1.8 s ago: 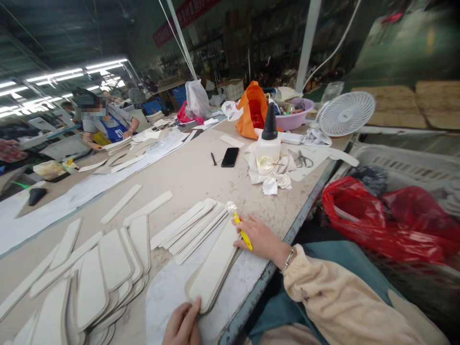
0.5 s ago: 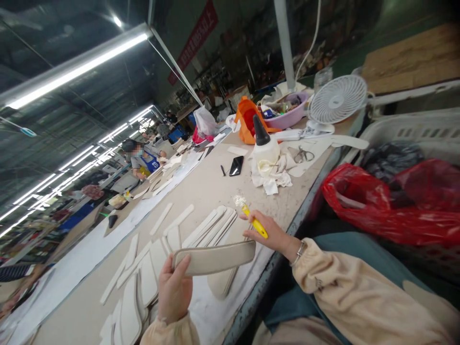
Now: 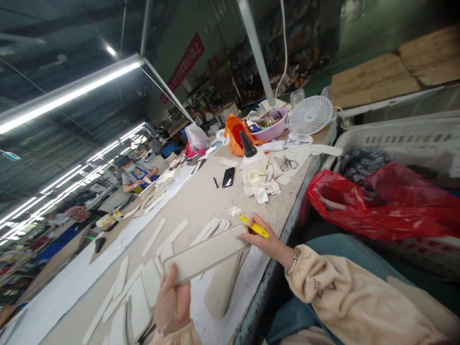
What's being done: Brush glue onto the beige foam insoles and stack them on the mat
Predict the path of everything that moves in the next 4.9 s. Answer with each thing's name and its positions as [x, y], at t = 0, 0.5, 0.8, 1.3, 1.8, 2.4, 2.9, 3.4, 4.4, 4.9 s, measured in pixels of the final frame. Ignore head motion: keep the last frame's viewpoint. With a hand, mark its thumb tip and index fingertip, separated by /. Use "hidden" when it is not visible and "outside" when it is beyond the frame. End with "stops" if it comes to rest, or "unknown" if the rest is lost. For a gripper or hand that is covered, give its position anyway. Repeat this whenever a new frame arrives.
yellow glue brush: [252, 224] [250, 224] [249, 225] [252, 225] [248, 233] [248, 230] [257, 217] [259, 214] hidden hidden
beige insole with white insert: [206, 255] [209, 255] [210, 256] [209, 252] [202, 263] [206, 257] [221, 258] [238, 269] [222, 296] outside
left hand: [174, 263]/[170, 254] [179, 267]/[179, 258] [181, 269]/[176, 263] [187, 264]/[183, 257] [180, 269]/[178, 266] [187, 269]/[181, 259] [206, 283]/[206, 277] [242, 310]/[243, 308] [244, 344]/[255, 329] outside
right hand: [241, 237]/[252, 230] [242, 236]/[251, 228] [241, 237]/[250, 228] [243, 237]/[251, 229] [241, 245]/[248, 234] [240, 240]/[248, 234] [248, 224]/[258, 220] [249, 222]/[259, 217] unknown

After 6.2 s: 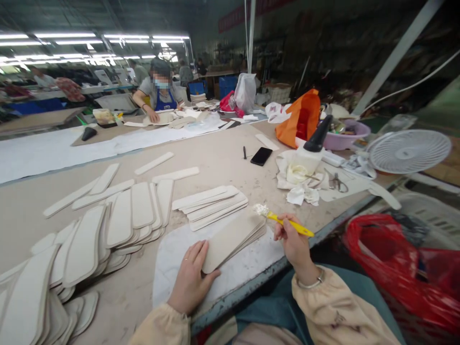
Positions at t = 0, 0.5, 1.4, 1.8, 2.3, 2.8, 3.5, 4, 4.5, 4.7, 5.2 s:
yellow glue brush: [286, 222] [252, 238] [270, 221] [227, 269] [249, 239] [232, 244] [244, 241] [252, 241] [279, 223] [275, 228] [257, 236]
left hand: [216, 269]/[208, 242] [215, 272]/[202, 240] [212, 268]/[199, 237] [213, 269]/[198, 238] [215, 272]/[198, 237] [215, 273]/[196, 237] [215, 272]/[196, 236] [215, 271]/[198, 237] stops
right hand: [285, 219]/[280, 219] [254, 231]/[248, 236] [264, 221]/[264, 221] [223, 268]/[222, 270] [246, 233]/[248, 242] [229, 238]/[232, 246] [242, 235]/[243, 242] [245, 237]/[247, 246] [273, 220]/[272, 225] [271, 228]/[268, 223] [252, 243]/[248, 236]

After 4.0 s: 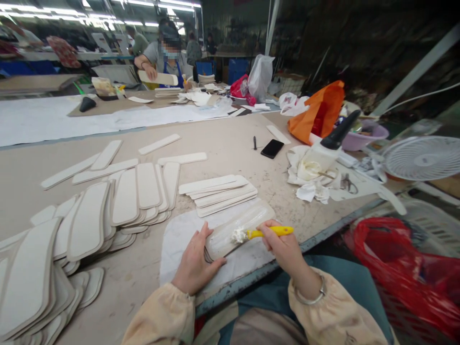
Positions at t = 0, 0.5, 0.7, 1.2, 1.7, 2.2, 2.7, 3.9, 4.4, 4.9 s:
yellow glue brush: [264, 232] [292, 217] [288, 222] [270, 228] [262, 237] [271, 247] [311, 222] [346, 236] [316, 217] [292, 211]
white foam insert strip: [207, 184] [207, 184] [207, 184] [207, 184] [207, 184] [207, 184] [207, 184] hidden [261, 245] [249, 222]
left hand: [221, 258]/[207, 224] [220, 255]/[208, 224] [219, 255]/[208, 225] [219, 254]/[208, 226] [219, 254]/[209, 226] [219, 254]/[209, 228] [196, 199]/[196, 191] unknown
right hand: [258, 228]/[257, 236] [287, 213]/[284, 218] [284, 221]/[280, 216] [264, 234]/[260, 227] [261, 240]/[253, 236] [269, 248]/[260, 246] [314, 222]/[302, 218] [348, 216]/[346, 227] [324, 223]/[312, 218] [272, 212]/[288, 212]

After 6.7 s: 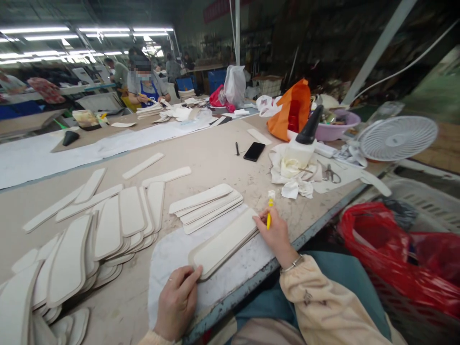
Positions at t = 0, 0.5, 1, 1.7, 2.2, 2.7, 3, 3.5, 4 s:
yellow glue brush: [270, 212] [270, 209] [234, 237] [267, 210] [265, 209] [266, 212] [270, 211] [274, 191] [291, 185]
beige foam insole: [224, 244] [224, 244] [224, 244] [224, 244] [224, 244] [224, 244] [228, 243] [229, 238] [265, 251]
white foam insert strip: [226, 241] [225, 243] [225, 241] [225, 242] [225, 241] [226, 239] [228, 239] [229, 233] [260, 247]
left hand: [192, 279]/[202, 268] [193, 278]/[202, 269] [192, 278]/[201, 268] [194, 277]/[202, 267] [194, 279]/[202, 268] [193, 279]/[203, 269] [192, 280]/[202, 270] [211, 253]/[221, 238] [269, 299]/[265, 283]
right hand: [256, 217]/[262, 216] [255, 216]/[259, 215] [225, 259]/[229, 247] [254, 218]/[258, 212] [256, 219]/[258, 215] [257, 219]/[255, 213] [257, 218]/[262, 217] [257, 209]/[273, 194] [277, 197]/[287, 186]

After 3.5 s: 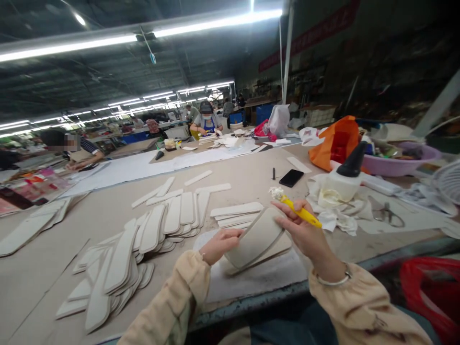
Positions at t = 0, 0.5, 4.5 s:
yellow glue brush: [296, 208] [318, 209] [348, 194]
beige foam insole: [255, 238] [283, 262] [131, 251]
white foam insert strip: [256, 237] [275, 259] [131, 250]
left hand: [240, 241]/[249, 238] [283, 299]/[283, 292] [227, 274]/[228, 265]
right hand: [280, 219]/[296, 211] [302, 216]/[314, 210] [345, 187]/[341, 192]

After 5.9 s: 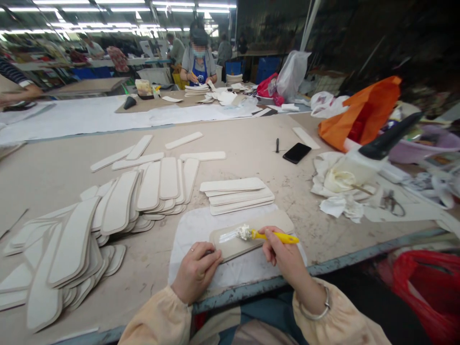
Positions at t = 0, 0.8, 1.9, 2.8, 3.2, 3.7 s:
yellow glue brush: [267, 236] [299, 233] [306, 232] [296, 231] [311, 238] [304, 240]
right hand: [267, 230]/[260, 234] [297, 228]/[287, 229] [303, 226]/[294, 229] [293, 226]/[285, 228] [304, 237]/[297, 233] [297, 241]/[291, 230]

